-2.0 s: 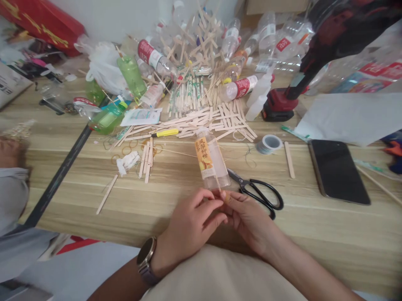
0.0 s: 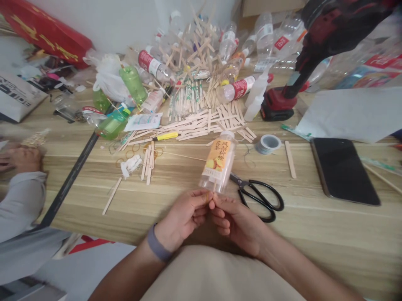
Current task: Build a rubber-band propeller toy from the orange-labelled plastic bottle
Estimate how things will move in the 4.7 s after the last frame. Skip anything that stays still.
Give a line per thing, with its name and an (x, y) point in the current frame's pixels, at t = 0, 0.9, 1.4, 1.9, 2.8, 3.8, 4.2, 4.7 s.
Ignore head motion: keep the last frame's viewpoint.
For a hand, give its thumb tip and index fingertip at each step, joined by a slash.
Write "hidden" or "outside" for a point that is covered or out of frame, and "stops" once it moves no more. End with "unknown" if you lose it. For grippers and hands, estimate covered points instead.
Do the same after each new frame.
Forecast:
orange-labelled plastic bottle with skewer: (218, 162) (207, 163) (203, 165) (206, 167) (206, 163) (202, 167) (206, 162) (205, 160)
yellow rubber band: (212, 196) (213, 199) (219, 199) (216, 211) (209, 200) (207, 204) (209, 196) (208, 195)
left hand: (217, 192)/(212, 202) (219, 199)/(213, 202) (210, 200)/(207, 204) (207, 204)/(206, 208) (212, 198)/(216, 205) (211, 206)/(193, 214) (211, 192)/(211, 201) (211, 192)/(206, 201)
right hand: (212, 195)/(213, 208) (207, 203)/(213, 210) (243, 195)/(246, 199) (224, 228)/(220, 228) (206, 198)/(205, 206) (209, 195)/(209, 201) (205, 195)/(208, 199) (205, 192)/(211, 200)

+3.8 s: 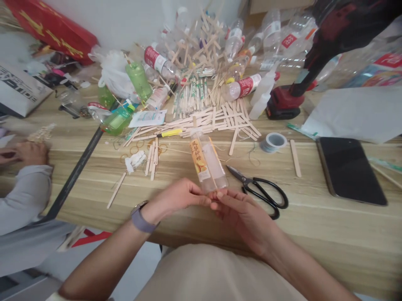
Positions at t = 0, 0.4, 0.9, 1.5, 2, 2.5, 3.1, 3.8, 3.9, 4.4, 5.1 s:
orange-labelled plastic bottle with skewer: (208, 162) (212, 158) (210, 156) (207, 159) (198, 160) (201, 160) (194, 164) (196, 162) (189, 164) (200, 153) (200, 157)
yellow rubber band: (212, 199) (214, 191) (213, 190) (214, 192) (214, 193) (210, 201) (204, 197) (199, 199) (198, 199) (202, 195) (205, 189)
left hand: (216, 201)/(197, 209) (217, 188)/(216, 197) (216, 187)/(210, 197) (218, 192)/(215, 194) (206, 192)/(202, 195) (207, 194)/(203, 199) (212, 200)/(211, 201) (194, 200)/(198, 207) (198, 198)/(198, 210) (205, 194)/(206, 200) (207, 186)/(206, 193)
right hand: (215, 190)/(214, 196) (211, 190)/(213, 195) (210, 188)/(216, 195) (207, 195)/(214, 202) (240, 195)/(239, 198) (217, 212)/(207, 204) (202, 195)/(203, 203) (203, 194)/(206, 201) (201, 194)/(205, 203) (201, 192)/(203, 198) (204, 189)/(204, 191)

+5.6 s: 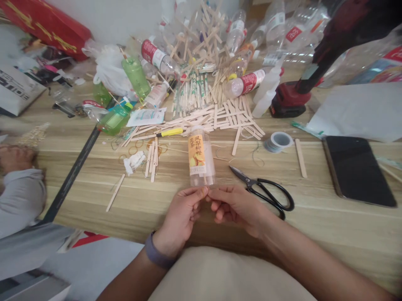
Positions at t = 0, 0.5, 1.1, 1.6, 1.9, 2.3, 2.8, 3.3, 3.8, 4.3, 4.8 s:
orange-labelled plastic bottle with skewer: (201, 157) (199, 158) (197, 161) (200, 163) (197, 163) (200, 160) (196, 162) (200, 161) (193, 162) (200, 159) (195, 160)
yellow rubber band: (208, 191) (204, 194) (208, 195) (206, 202) (203, 200) (202, 200) (204, 197) (203, 198) (201, 200) (204, 194) (203, 195)
left hand: (212, 187)/(206, 198) (210, 190)/(204, 195) (201, 197)/(197, 200) (207, 199)/(203, 204) (204, 197)/(202, 206) (205, 196)/(205, 204) (207, 196)/(206, 204) (197, 207)/(200, 205) (202, 202)/(200, 212) (207, 193)/(207, 196) (205, 190)/(199, 197)
right hand: (206, 192)/(209, 200) (199, 199)/(202, 204) (219, 194)/(230, 213) (200, 208)/(211, 219) (197, 206)/(196, 205) (196, 201)/(197, 208) (202, 193)/(206, 206) (207, 189)/(212, 201) (202, 194)/(205, 206) (201, 195)/(204, 201) (200, 196)/(204, 205)

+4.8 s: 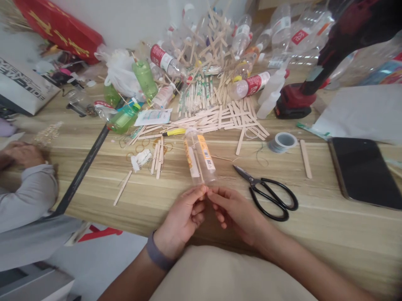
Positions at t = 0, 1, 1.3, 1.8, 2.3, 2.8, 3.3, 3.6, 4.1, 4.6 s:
orange-labelled plastic bottle with skewer: (199, 157) (207, 159) (212, 163) (208, 163) (205, 161) (200, 161) stops
yellow rubber band: (207, 191) (212, 196) (214, 198) (209, 199) stops
left hand: (209, 186)/(203, 194) (208, 192)/(205, 196) (208, 197)/(204, 201) (213, 196)/(207, 203) (209, 193)/(204, 202) (213, 197)/(205, 208) (208, 191)/(205, 208) (208, 193)/(204, 207) (207, 192)/(202, 207) (208, 195)/(205, 212)
right hand: (204, 191)/(207, 201) (220, 192)/(226, 206) (220, 212)/(231, 221) (204, 201)/(213, 215) (204, 193)/(210, 204) (206, 191)/(215, 204) (207, 191)/(215, 205) (206, 196)/(209, 204) (204, 194)/(207, 205) (205, 193)/(211, 205)

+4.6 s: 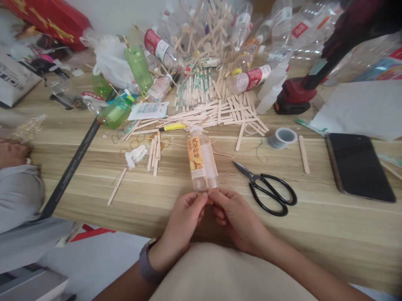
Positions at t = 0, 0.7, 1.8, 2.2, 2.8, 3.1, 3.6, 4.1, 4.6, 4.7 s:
orange-labelled plastic bottle with skewer: (202, 158) (200, 158) (212, 154) (214, 152) (208, 150) (201, 154) (202, 152) (206, 152) (203, 151) (202, 152)
yellow rubber band: (207, 194) (208, 193) (211, 189) (211, 191) (204, 191) (203, 192) (205, 193) (208, 186) (204, 185) (202, 185)
left hand: (209, 192)/(206, 210) (204, 196)/(209, 200) (206, 195)/(210, 196) (201, 194)/(210, 197) (194, 195)/(197, 203) (197, 195)/(191, 205) (207, 196)/(202, 205) (206, 187)/(209, 191) (198, 185)/(202, 191) (199, 185)/(201, 191)
right hand: (206, 190)/(212, 202) (209, 190)/(217, 207) (212, 186)/(213, 197) (212, 185)/(214, 191) (209, 185)/(209, 194) (207, 188)/(210, 198) (207, 189)/(207, 198) (208, 182)/(212, 192) (207, 185)/(215, 197) (215, 167)/(220, 172)

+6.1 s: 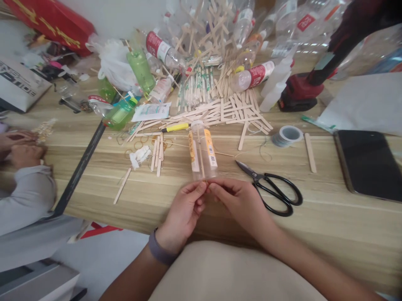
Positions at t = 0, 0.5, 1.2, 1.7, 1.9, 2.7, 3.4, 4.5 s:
orange-labelled plastic bottle with skewer: (202, 151) (198, 154) (202, 155) (204, 155) (211, 152) (216, 151) (216, 150) (213, 150)
yellow rubber band: (207, 183) (209, 185) (209, 189) (211, 188) (213, 186) (216, 181) (218, 180) (219, 183)
left hand: (211, 183)/(206, 188) (213, 185)/(210, 189) (211, 185)/(208, 190) (213, 186)/(211, 190) (211, 185)/(212, 189) (214, 183)/(215, 186) (217, 181)/(215, 181) (221, 183)/(219, 186)
right hand: (210, 186)/(206, 191) (206, 179)/(215, 191) (214, 191)/(213, 200) (213, 194)/(217, 205) (220, 187)/(225, 200) (223, 184)/(217, 188) (240, 189)/(232, 194) (227, 183)/(237, 196)

